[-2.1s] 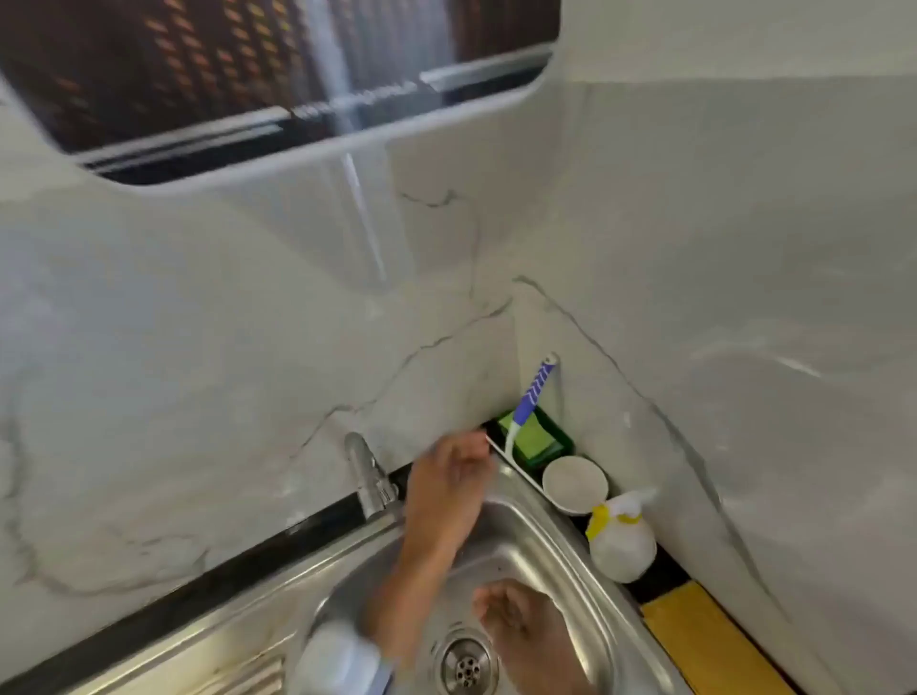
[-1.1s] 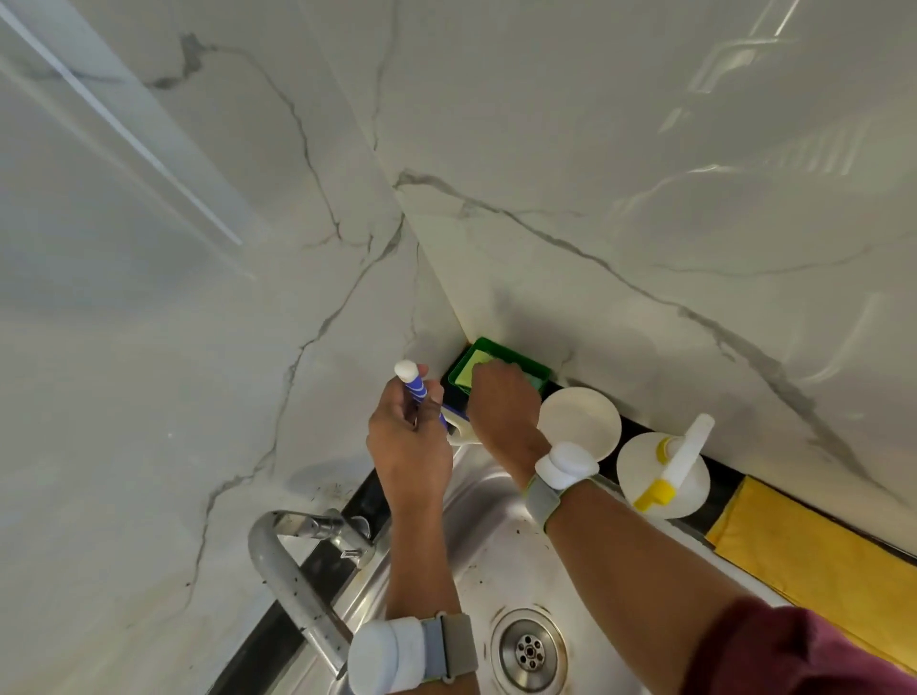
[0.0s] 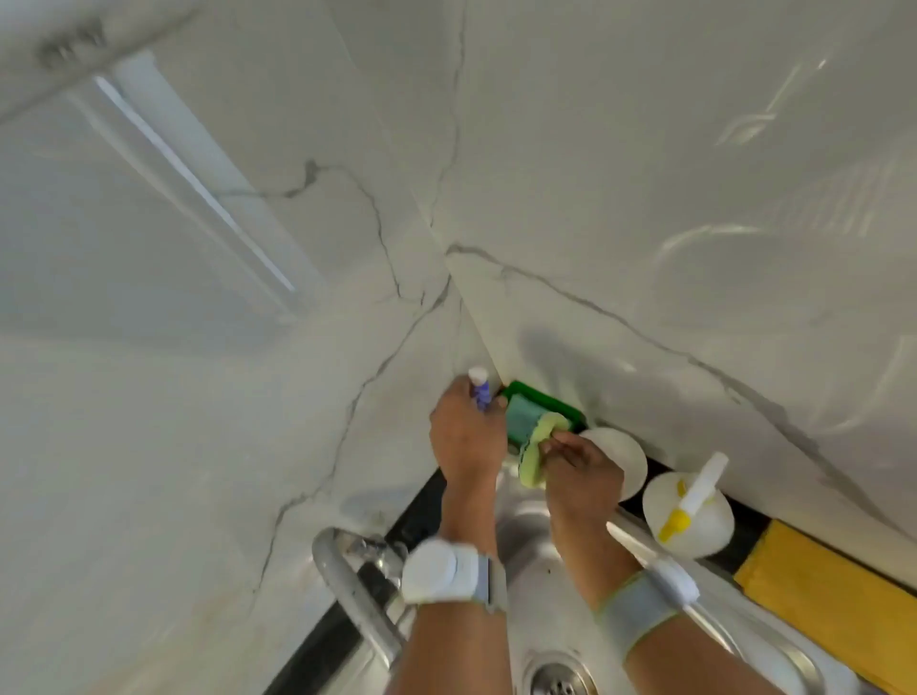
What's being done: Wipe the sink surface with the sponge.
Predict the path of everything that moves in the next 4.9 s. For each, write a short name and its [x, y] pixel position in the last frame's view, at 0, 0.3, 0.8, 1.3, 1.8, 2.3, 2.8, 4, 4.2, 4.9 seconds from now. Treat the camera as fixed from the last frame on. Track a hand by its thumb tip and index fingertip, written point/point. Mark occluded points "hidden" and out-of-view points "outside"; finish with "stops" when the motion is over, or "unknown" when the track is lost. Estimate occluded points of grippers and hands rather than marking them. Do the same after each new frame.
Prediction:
green and yellow sponge: [540, 447] [572, 602] [634, 678] [680, 660] outside outside outside outside outside outside
blue and white squeegee: [484, 403] [489, 393] [492, 413] [504, 388] [511, 431] stops
left hand: [500, 400]/[488, 394] [531, 403]/[471, 367] [490, 416]/[479, 382] [511, 394]/[494, 376] outside outside outside outside outside outside
right hand: [554, 466]/[552, 452] [568, 620]/[567, 586] [654, 652]/[595, 664] [690, 633]/[638, 591] outside outside outside outside outside outside

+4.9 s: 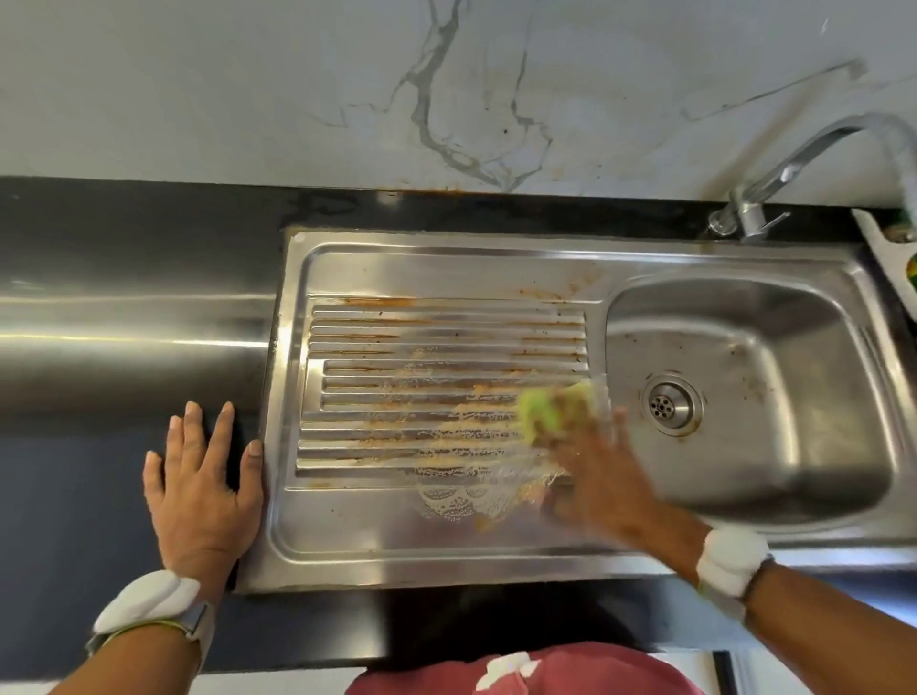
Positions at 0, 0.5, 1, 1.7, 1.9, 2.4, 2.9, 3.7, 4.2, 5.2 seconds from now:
green and yellow sponge: [552, 413] [491, 414] [550, 330] [404, 388] [538, 357] [549, 318] [379, 336] [371, 290] [411, 326] [449, 460]
right hand: [536, 491]/[532, 413] [511, 440]/[500, 380] [523, 371]/[545, 324] [394, 455]/[407, 385] [511, 386]/[536, 333] [514, 362]/[538, 317] [364, 404]/[381, 336] [301, 356]/[349, 295] [341, 360]/[410, 311] [375, 478]/[443, 436]

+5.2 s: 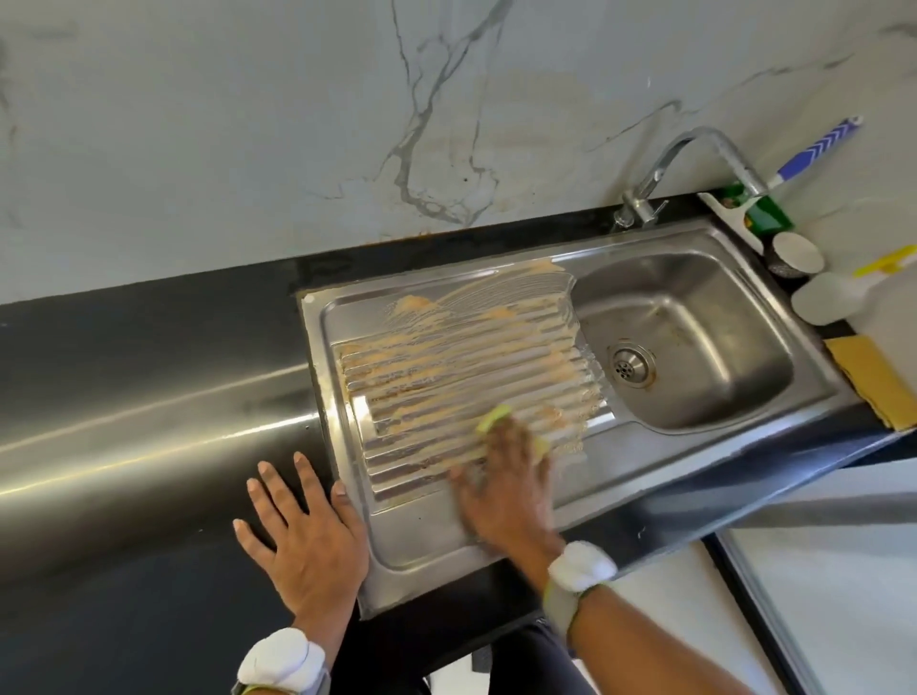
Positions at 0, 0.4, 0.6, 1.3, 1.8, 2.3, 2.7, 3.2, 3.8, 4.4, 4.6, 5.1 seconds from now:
green and yellow sponge: [509, 433] [613, 437] [529, 455] [414, 457] [407, 408] [411, 389] [458, 329] [391, 366] [396, 502] [558, 355] [477, 401] [626, 426]
left hand: [334, 493]/[297, 469] [311, 460]/[300, 431] [317, 420]/[308, 391] [320, 418]/[312, 389] [318, 418]/[312, 388] [315, 421]/[309, 392] [316, 418]/[312, 389] [306, 409]/[300, 389] [293, 393]/[285, 373] [287, 402]/[280, 385] [295, 403]/[282, 385] [289, 414]/[283, 389]
right hand: [455, 467]/[494, 419] [564, 462]/[603, 426] [465, 493]/[514, 442] [397, 509]/[420, 437] [377, 470]/[398, 404] [365, 451]/[398, 394] [391, 374]/[421, 338] [351, 405]/[378, 361] [374, 573]/[385, 515] [504, 365]/[556, 346] [424, 434]/[477, 399] [544, 432]/[605, 418]

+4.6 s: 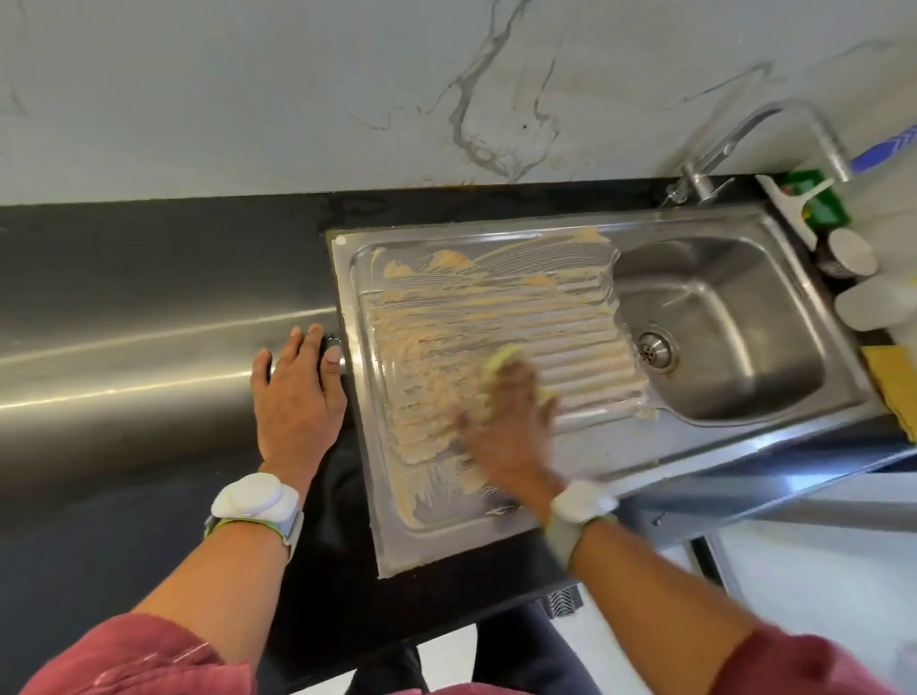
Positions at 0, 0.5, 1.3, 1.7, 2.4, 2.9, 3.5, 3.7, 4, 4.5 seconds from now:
green and yellow sponge: [514, 371] [666, 414] [480, 328] [529, 242] [430, 204] [512, 190] [451, 196] [529, 190] [595, 192] [617, 143]
left hand: [326, 352]/[310, 331] [316, 363]/[310, 336] [337, 302]/[317, 274] [333, 304]/[315, 275] [335, 293]/[316, 278] [334, 294]/[312, 275] [336, 290]/[316, 271] [335, 292]/[318, 272] [341, 290]/[321, 275] [380, 122]/[336, 41]
right hand: [459, 400]/[511, 369] [582, 411]/[640, 402] [473, 367]/[483, 308] [459, 251]/[508, 238] [443, 228]/[416, 206] [515, 207]/[512, 191] [459, 217]/[448, 197] [542, 208]/[531, 193] [593, 212]/[590, 197] [608, 103]/[601, 124]

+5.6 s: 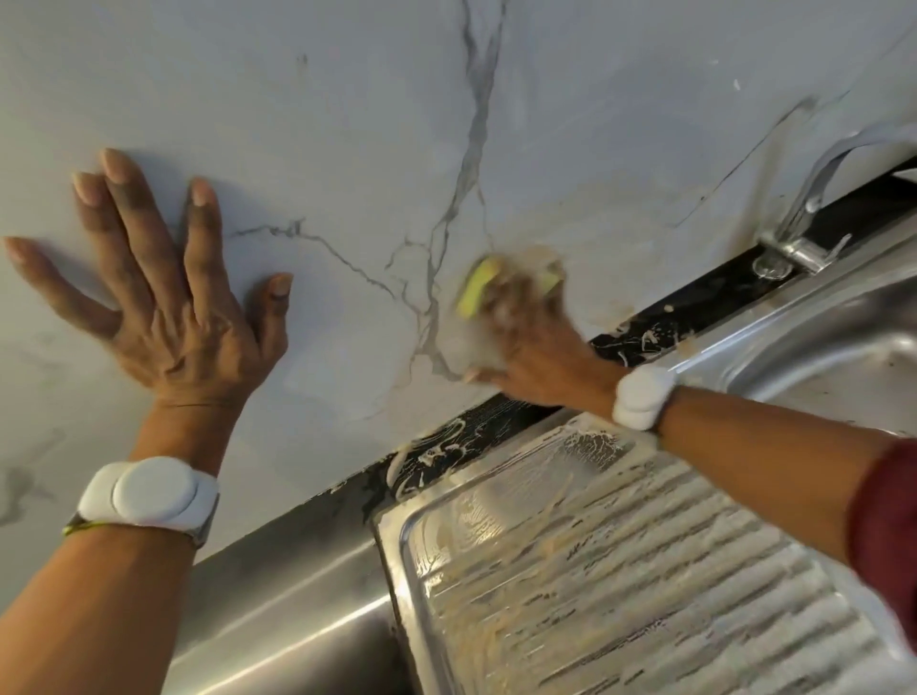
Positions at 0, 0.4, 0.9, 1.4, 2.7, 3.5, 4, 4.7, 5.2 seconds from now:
green and yellow sponge: [504, 287] [393, 320] [582, 225] [719, 164] hidden [471, 401] [513, 455] [847, 671] outside
left hand: [261, 271]/[177, 185] [255, 265]/[177, 180] [244, 282]/[168, 205] [356, 268]/[324, 175] [577, 232]/[577, 158] [399, 577]/[365, 541] [393, 588]/[358, 546] [390, 588]/[352, 559] outside
right hand: [476, 371]/[479, 289] [416, 404]/[375, 324] [548, 285]/[586, 213] [659, 146]/[709, 169] [464, 374]/[462, 314] [504, 462]/[468, 399] [487, 547]/[495, 477] outside/[814, 649] outside

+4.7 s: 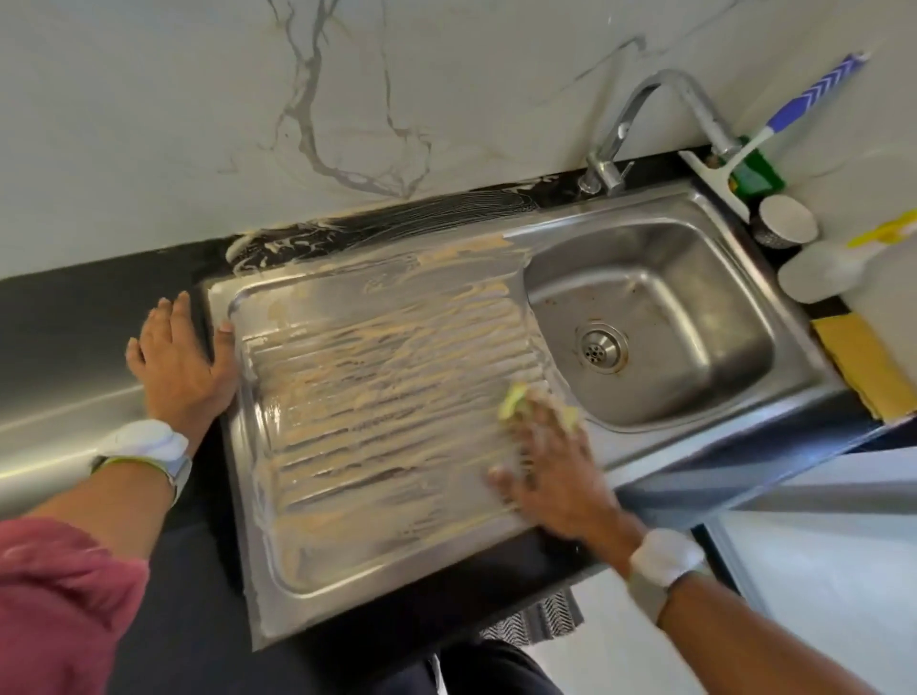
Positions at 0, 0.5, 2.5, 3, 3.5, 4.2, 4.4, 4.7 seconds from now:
green and yellow sponge: [534, 408] [674, 431] [642, 412] [651, 289] [577, 316] [614, 385] [573, 316] [583, 418]
left hand: [215, 326]/[176, 306] [487, 506]/[438, 453] [583, 452]/[507, 461] [581, 449]/[502, 452] [572, 454]/[497, 453] [586, 440]/[505, 449] stops
right hand: [500, 461]/[523, 404] [650, 456]/[648, 425] [640, 425]/[624, 424] [634, 300]/[649, 297] [593, 362]/[570, 327] [609, 415]/[594, 385] [559, 353]/[563, 327] [628, 430]/[588, 418]

